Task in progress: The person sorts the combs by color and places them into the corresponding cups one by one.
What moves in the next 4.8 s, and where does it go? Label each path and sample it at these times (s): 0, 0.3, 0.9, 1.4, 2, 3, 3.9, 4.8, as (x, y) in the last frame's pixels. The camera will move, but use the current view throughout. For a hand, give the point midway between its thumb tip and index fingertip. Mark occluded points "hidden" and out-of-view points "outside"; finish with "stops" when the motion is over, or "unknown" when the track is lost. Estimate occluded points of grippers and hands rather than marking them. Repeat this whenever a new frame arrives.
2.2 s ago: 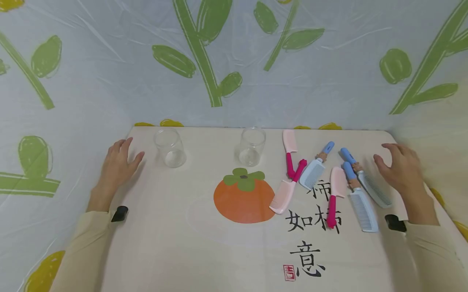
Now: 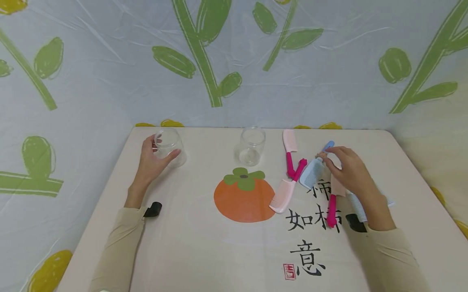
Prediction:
pink comb with magenta handle: (290, 152) (290, 152) (290, 152) (290, 152) (290, 152) (288, 152) (288, 140) (288, 127)
right hand: (333, 157) (324, 157) (310, 155) (300, 152) (295, 152) (294, 156) (297, 147) (295, 136)

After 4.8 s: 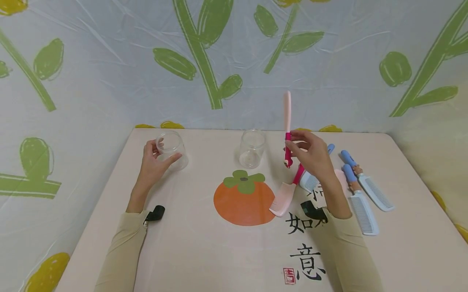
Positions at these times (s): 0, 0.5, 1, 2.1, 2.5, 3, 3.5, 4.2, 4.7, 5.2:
pink comb with magenta handle: (288, 129) (281, 126) (269, 130) (245, 137) (232, 136) (216, 131) (201, 123) (192, 113) (192, 112) (188, 117)
right hand: (295, 138) (290, 137) (277, 143) (255, 151) (243, 150) (226, 143) (210, 136) (196, 126) (194, 123) (191, 127)

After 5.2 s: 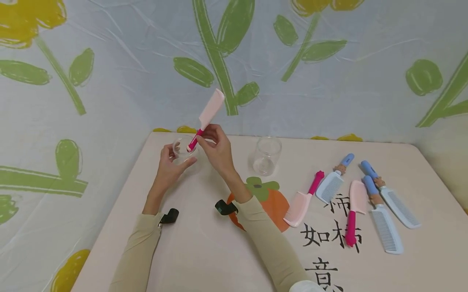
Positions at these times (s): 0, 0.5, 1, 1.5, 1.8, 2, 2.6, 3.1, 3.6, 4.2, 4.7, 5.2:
pink comb with magenta handle: (205, 122) (195, 130) (189, 145) stops
right hand: (207, 132) (202, 136) (201, 139) (205, 142) (208, 144) (212, 144) (231, 145) (248, 147) (274, 149) (310, 158) (323, 168) (324, 176)

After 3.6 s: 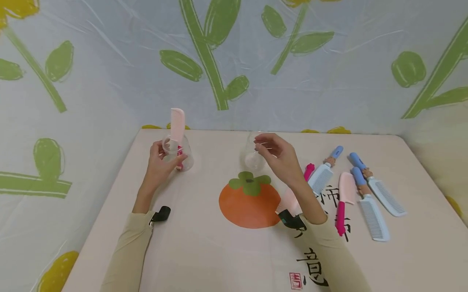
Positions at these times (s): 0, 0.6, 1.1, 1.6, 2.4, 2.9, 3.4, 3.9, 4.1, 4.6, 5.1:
pink comb with magenta handle: (296, 192) (296, 192) (296, 192) (297, 191) (301, 189) (302, 177) (301, 166) (300, 164) (296, 165) (286, 176) (272, 194)
right hand: (264, 144) (300, 152) (313, 162) (315, 169) (314, 166) (315, 154) (318, 146) (318, 144) (313, 145) (295, 155) (276, 172)

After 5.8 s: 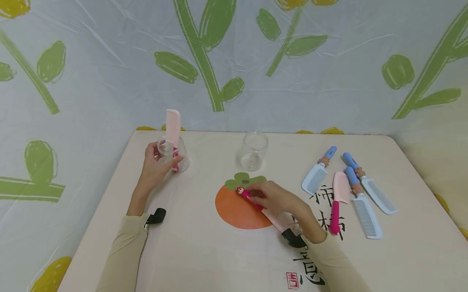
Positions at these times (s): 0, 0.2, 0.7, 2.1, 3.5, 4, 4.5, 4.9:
pink comb with magenta handle: (266, 212) (269, 210) (268, 199) (267, 199) (290, 166) (288, 147) (279, 138) (269, 133)
right hand: (255, 198) (252, 200) (254, 200) (263, 199) (299, 170) (298, 154) (288, 146) (277, 142)

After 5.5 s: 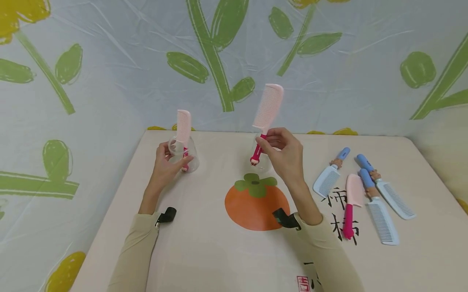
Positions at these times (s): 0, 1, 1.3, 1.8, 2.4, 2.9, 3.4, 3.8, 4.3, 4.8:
pink comb with magenta handle: (265, 127) (246, 116) (238, 115) (226, 117) (208, 117) (190, 125) (181, 134) (175, 138) (173, 143) (177, 144)
right hand: (270, 138) (247, 127) (238, 126) (227, 126) (208, 124) (195, 132) (189, 142) (186, 146) (188, 145) (194, 141)

